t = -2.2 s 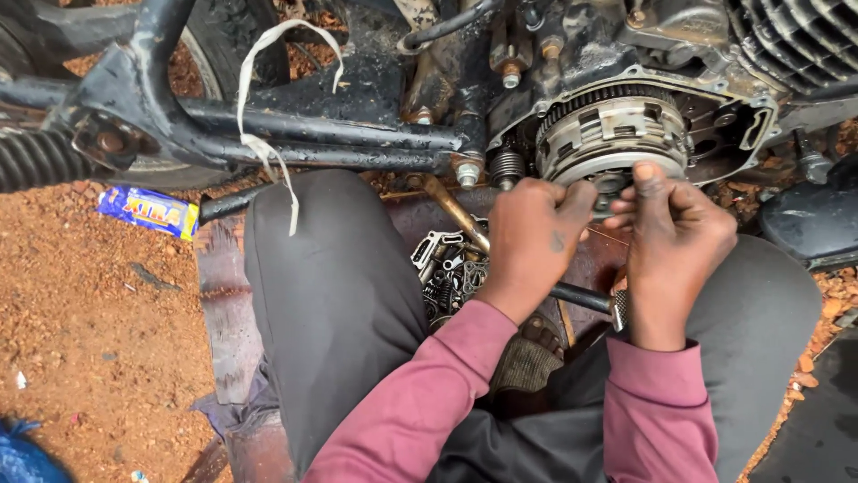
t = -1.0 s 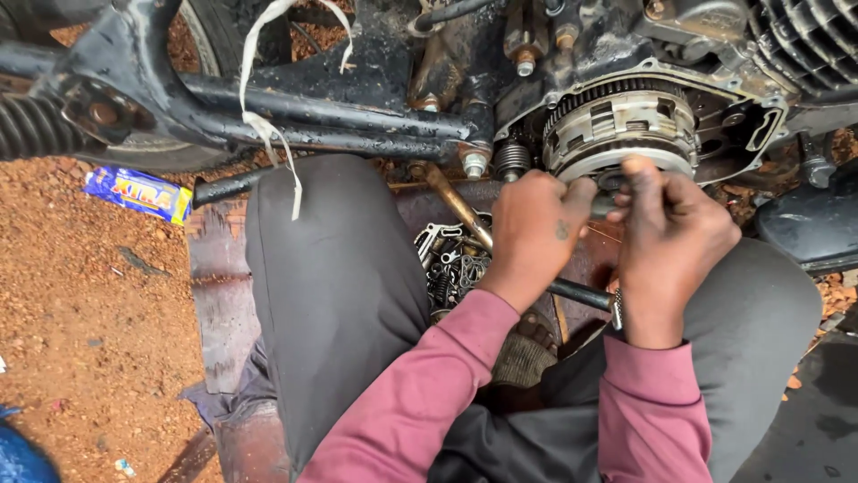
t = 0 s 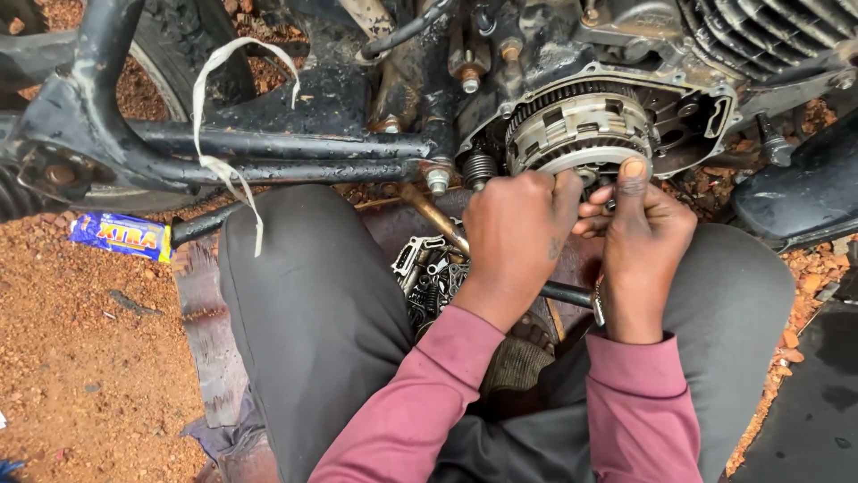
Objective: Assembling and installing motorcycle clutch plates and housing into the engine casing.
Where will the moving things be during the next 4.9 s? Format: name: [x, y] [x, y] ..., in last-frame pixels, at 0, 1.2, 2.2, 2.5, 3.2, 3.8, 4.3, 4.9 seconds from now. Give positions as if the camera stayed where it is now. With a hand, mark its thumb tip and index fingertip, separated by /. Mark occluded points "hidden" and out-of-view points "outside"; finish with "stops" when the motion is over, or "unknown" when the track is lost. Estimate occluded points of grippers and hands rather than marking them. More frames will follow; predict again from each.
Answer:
silver splined clutch hub with four holes: [587, 165] [597, 171] [592, 162] [593, 166] [585, 188] [621, 179] [603, 180] [595, 183]
stack of ring-shaped clutch plates: [582, 136] [595, 137] [588, 131] [587, 138] [590, 150] [624, 142] [607, 142] [598, 143]
left hand: [570, 172]/[551, 200] [583, 170]/[554, 205] [582, 159]/[557, 189] [582, 175]/[562, 192] [565, 132]/[568, 118] [597, 158]/[589, 116] [548, 187]/[537, 175] [534, 190]/[549, 180]
right hand: [634, 164]/[596, 201] [640, 178]/[606, 195] [730, 79]/[724, 56] [680, 101]/[670, 92] [627, 194]/[656, 179] [629, 194]/[669, 183] [645, 180]/[658, 188] [627, 188]/[636, 195]

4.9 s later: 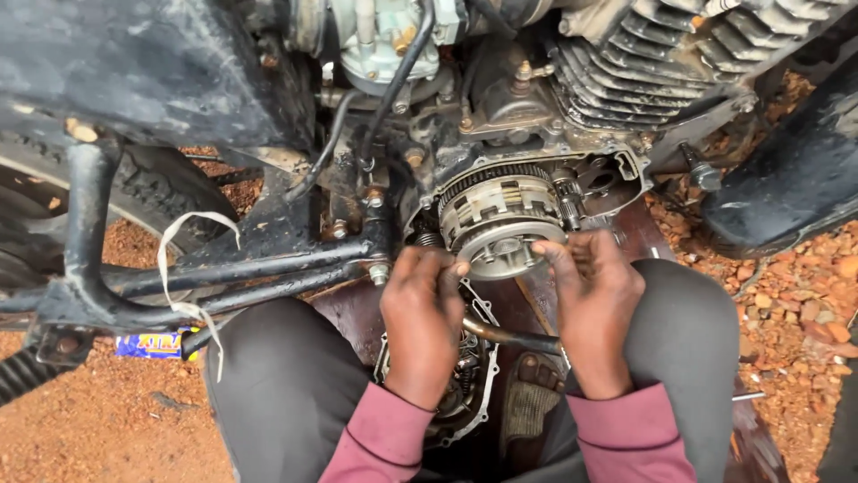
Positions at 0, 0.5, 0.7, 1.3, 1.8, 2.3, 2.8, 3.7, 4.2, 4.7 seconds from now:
left hand: [450, 269]/[458, 259] [453, 271]/[456, 263] [460, 268]/[459, 262] [461, 263]/[461, 259] [452, 270]/[457, 261] [445, 275]/[449, 257] [445, 280]/[455, 255] [451, 269]/[462, 238] [445, 259]/[454, 243] [438, 276]/[446, 250]
right hand: [545, 245]/[556, 250] [541, 238]/[571, 243] [542, 240]/[573, 247] [540, 241]/[570, 241] [543, 245]/[564, 228] [543, 245]/[563, 235] [547, 246]/[566, 238] [540, 245]/[560, 245] [537, 240]/[556, 239] [544, 236]/[558, 234]

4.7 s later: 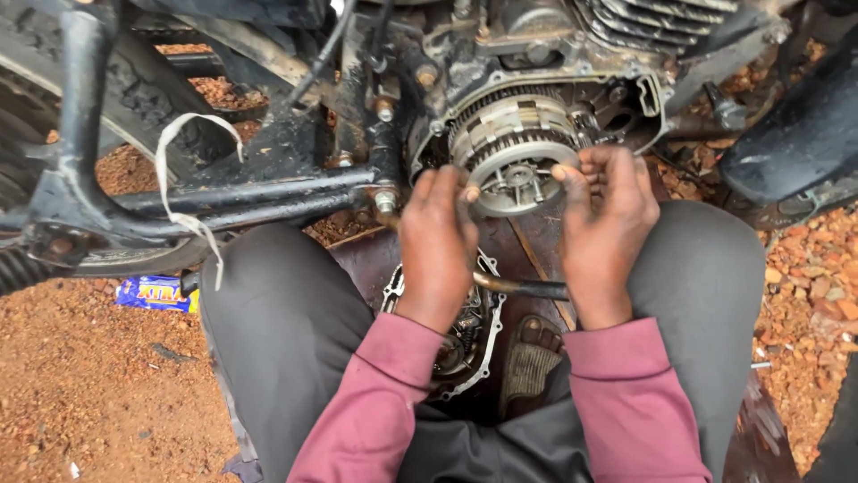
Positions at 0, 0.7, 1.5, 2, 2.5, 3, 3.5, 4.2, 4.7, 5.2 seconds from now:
silver splined clutch hub with four holes: [520, 178] [525, 184] [533, 176] [536, 243] [684, 367] [635, 377] [553, 389] [590, 427] [603, 391] [567, 374]
stack of ring-shaped clutch plates: [516, 131] [523, 137] [525, 137] [532, 187] [594, 363] [627, 278] [586, 348] [583, 352] [565, 383] [533, 372]
silver clutch pressure plate with bolt posts: hidden hidden hidden hidden [669, 370] [632, 375] hidden hidden hidden hidden
left hand: [453, 211]/[463, 180] [488, 192]/[466, 139] [526, 185]/[512, 216] [515, 227]/[505, 259] [586, 283]/[570, 255] [561, 339]/[580, 270] [454, 274]/[541, 288] [480, 344]/[602, 316] [498, 349]/[578, 277] [499, 335]/[544, 270]
right hand: [569, 169]/[584, 165] [552, 173]/[584, 123] [538, 203]/[553, 208] [547, 266]/[578, 264] [744, 367]/[763, 392] [701, 427]/[771, 371] outside/[644, 406] [640, 387]/[648, 314] [557, 449]/[628, 318] [543, 434]/[591, 311]

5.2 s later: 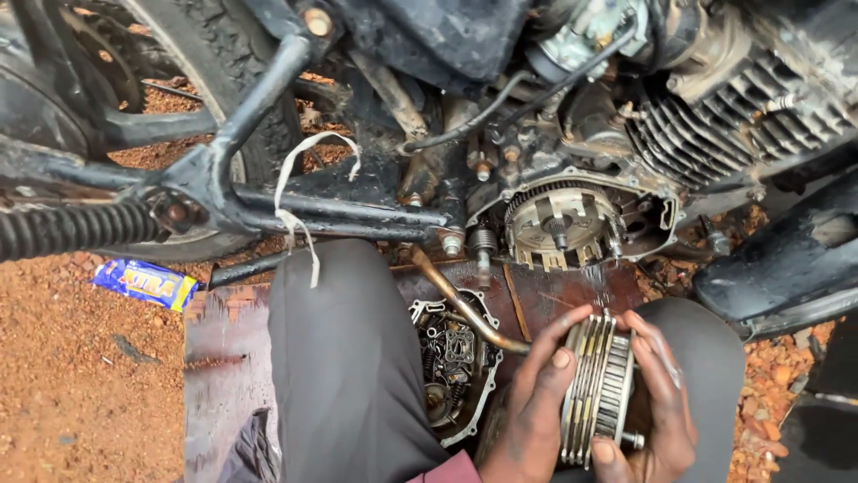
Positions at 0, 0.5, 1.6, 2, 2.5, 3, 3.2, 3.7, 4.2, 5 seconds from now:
silver splined clutch hub with four holes: [615, 392] [603, 389] [590, 408] [584, 414] [576, 405] [583, 408] [564, 389] [575, 391] [559, 394] [565, 385]
stack of ring-shaped clutch plates: [585, 388] [551, 380] [542, 392] [542, 396] [548, 398] [556, 400] [533, 389] [548, 389] [529, 394] [539, 383]
silver clutch pressure plate with bolt posts: hidden [560, 375] hidden hidden hidden hidden hidden hidden [517, 374] [519, 376]
left hand: [563, 352]/[589, 312] [521, 329]/[574, 301] [529, 338]/[600, 320] [539, 341]/[599, 325] [536, 336]/[588, 321] [532, 339]/[601, 322] [524, 360]/[562, 308] [515, 360]/[563, 306] [519, 352]/[543, 303] [503, 395]/[548, 304]
right hand: [597, 436]/[645, 342] [591, 422]/[637, 332] [543, 423]/[601, 345] [531, 443]/[584, 348] [549, 441]/[591, 341] [543, 472]/[604, 354] [547, 432]/[613, 327] [564, 451]/[602, 317] [543, 438]/[584, 327] [555, 408]/[600, 306]

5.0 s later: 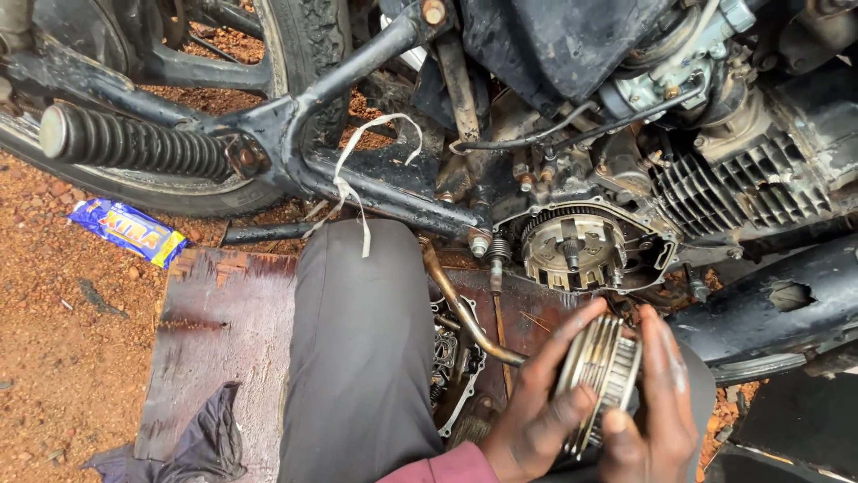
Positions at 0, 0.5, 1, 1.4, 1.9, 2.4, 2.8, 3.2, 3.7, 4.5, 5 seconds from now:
silver splined clutch hub with four holes: [621, 382] [637, 420] hidden hidden hidden hidden hidden hidden hidden hidden hidden
stack of ring-shaped clutch plates: [594, 378] [624, 410] [661, 465] [592, 457] [521, 425] [580, 438] [589, 439] [596, 432] [627, 411] [587, 425] [584, 406]
silver clutch pressure plate with bolt posts: [574, 369] [598, 387] [672, 417] [682, 471] [583, 445] [621, 474] [630, 471] [641, 463] [652, 478] [650, 441] [639, 429]
left hand: [579, 381]/[604, 308] [619, 398]/[620, 333] [682, 416]/[657, 345] [739, 464]/[688, 365] [565, 366]/[637, 363] [581, 381]/[638, 394] [600, 384]/[644, 400] [602, 368]/[651, 391] [632, 415]/[649, 384] [607, 363]/[635, 360] [600, 355]/[625, 348]
right hand: [613, 402]/[649, 318] [568, 456]/[632, 350] [706, 418]/[671, 376] [729, 455]/[681, 392] [615, 443]/[607, 407] outside/[644, 432] outside/[637, 439] outside/[642, 431] outside/[681, 430] [664, 482]/[702, 392] outside/[625, 385]

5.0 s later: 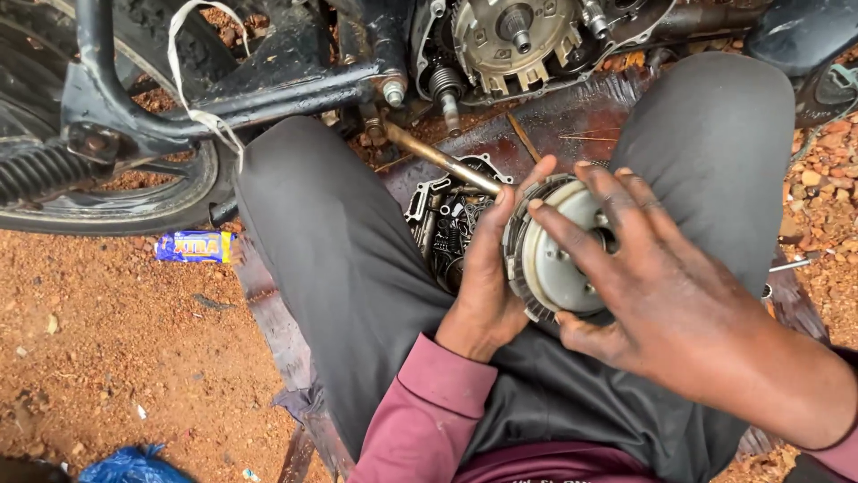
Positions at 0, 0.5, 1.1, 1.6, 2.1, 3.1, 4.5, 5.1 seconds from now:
silver splined clutch hub with four holes: hidden [532, 232] [565, 241] [553, 235] [529, 234] [615, 224] [585, 289] [590, 273]
stack of ring-shaped clutch plates: [520, 250] [509, 236] [533, 247] [553, 231] [530, 230] [686, 192] [742, 403] [670, 442]
silver clutch pressure plate with bolt posts: [583, 247] [596, 236] [633, 254] outside [685, 313] hidden [841, 297] hidden
left hand: [500, 187]/[559, 159] [480, 175]/[548, 147] [549, 216]/[574, 167] [482, 194]/[535, 165] [448, 197]/[509, 160] [733, 258]/[667, 156] [556, 281]/[580, 206] [562, 258]/[575, 196]
right hand: [561, 330]/[540, 206] [573, 324]/[564, 171] [611, 330]/[604, 178] outside [693, 322]/[676, 311] [792, 200]/[645, 143] [856, 365]/[709, 320] [665, 469]/[672, 419]

